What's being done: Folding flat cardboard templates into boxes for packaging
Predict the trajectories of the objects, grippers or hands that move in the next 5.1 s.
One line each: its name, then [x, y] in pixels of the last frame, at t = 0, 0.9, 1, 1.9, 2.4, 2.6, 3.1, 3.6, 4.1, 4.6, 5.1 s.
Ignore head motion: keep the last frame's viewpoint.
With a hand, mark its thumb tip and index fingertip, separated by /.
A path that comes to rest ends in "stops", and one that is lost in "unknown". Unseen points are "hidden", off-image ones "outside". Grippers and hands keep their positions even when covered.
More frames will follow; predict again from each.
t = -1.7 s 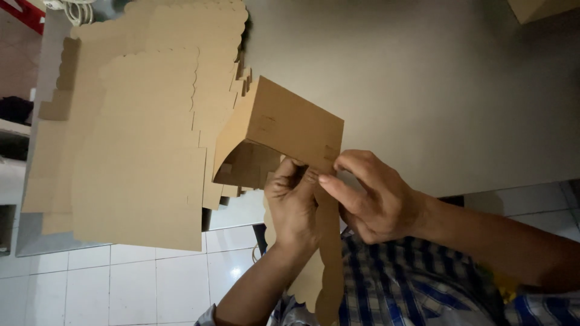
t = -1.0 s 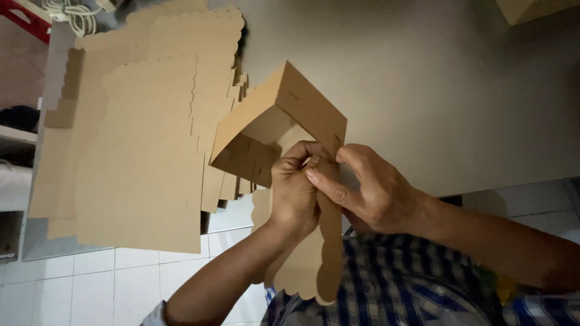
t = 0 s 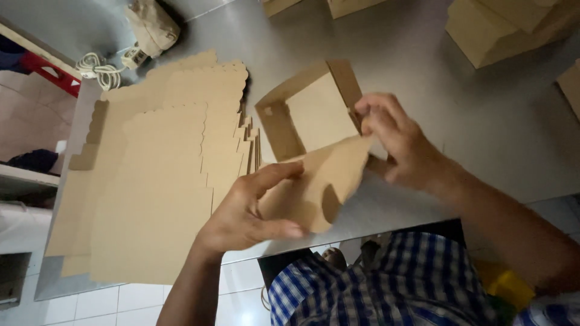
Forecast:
brown cardboard box with scalloped lid: [313, 140] [330, 122] [322, 124] [302, 83] [293, 82] [283, 75] [271, 85] [280, 91] [277, 96] [277, 101] [275, 103]
left hand: [297, 230]/[303, 177] [290, 148]/[313, 143] [307, 165]/[328, 170] [322, 97]/[333, 124] [315, 87]/[318, 86] [320, 101]/[317, 89] [303, 107]/[305, 105] [358, 125]/[347, 107] [353, 117]/[356, 125] [352, 116]/[351, 116] [342, 115]/[345, 123]
right hand: [356, 151]/[367, 137] [321, 100]/[313, 107] [308, 115]/[310, 119] [355, 136]/[331, 76] [346, 105]/[349, 62] [337, 108]/[338, 69] [344, 135]/[320, 91] [360, 124]/[348, 85] [358, 99]/[356, 100] [364, 100]/[358, 100] [357, 103]/[350, 104]

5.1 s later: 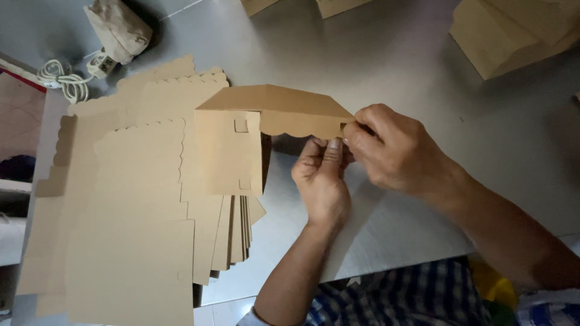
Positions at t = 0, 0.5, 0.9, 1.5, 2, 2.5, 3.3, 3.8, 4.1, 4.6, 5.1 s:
brown cardboard box with scalloped lid: [258, 129] [267, 117] [269, 113] [284, 103] [281, 100] [281, 103] [279, 109] [283, 108] [284, 104] [279, 109] [277, 110]
left hand: [336, 138]/[340, 148] [345, 137]/[348, 134] [338, 139]/[343, 149] [339, 142]/[337, 154] [340, 145]/[350, 148] [343, 146]/[353, 145] [342, 147]/[343, 148] [342, 148]/[346, 147] [344, 148]/[347, 147] [337, 143]/[340, 142] [336, 141]/[338, 143]
right hand: [353, 131]/[345, 132] [353, 125]/[363, 138] [354, 135]/[356, 142] [347, 145]/[360, 161] [356, 131]/[364, 147] [358, 136]/[359, 146] [371, 131]/[362, 138] [379, 133]/[368, 141] [377, 134]/[372, 144] [353, 139]/[354, 148] [350, 134]/[353, 147]

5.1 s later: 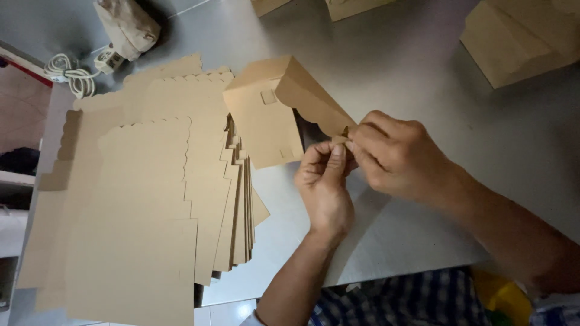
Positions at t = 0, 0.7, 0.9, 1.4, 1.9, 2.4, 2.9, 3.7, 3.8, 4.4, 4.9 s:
brown cardboard box with scalloped lid: [283, 109] [282, 108] [283, 107] [273, 119] [276, 114] [269, 123] [275, 112] [261, 114] [260, 114] [340, 74] [325, 92]
left hand: [341, 142]/[343, 144] [338, 142]/[341, 142] [340, 144]/[341, 143] [326, 138]/[329, 128] [337, 138]/[331, 121] [328, 143]/[334, 146] [327, 141]/[331, 139] [314, 130]/[308, 125] [315, 133]/[304, 126] [361, 164]/[364, 160] [345, 170]/[327, 127]
right hand: [356, 135]/[359, 148] [353, 135]/[345, 135] [353, 135]/[353, 145] [348, 133]/[339, 137] [352, 131]/[344, 136] [345, 136]/[339, 143] [341, 137]/[337, 142] [341, 138]/[341, 142] [348, 119]/[352, 137] [380, 138]/[396, 132] [406, 108]/[397, 111]

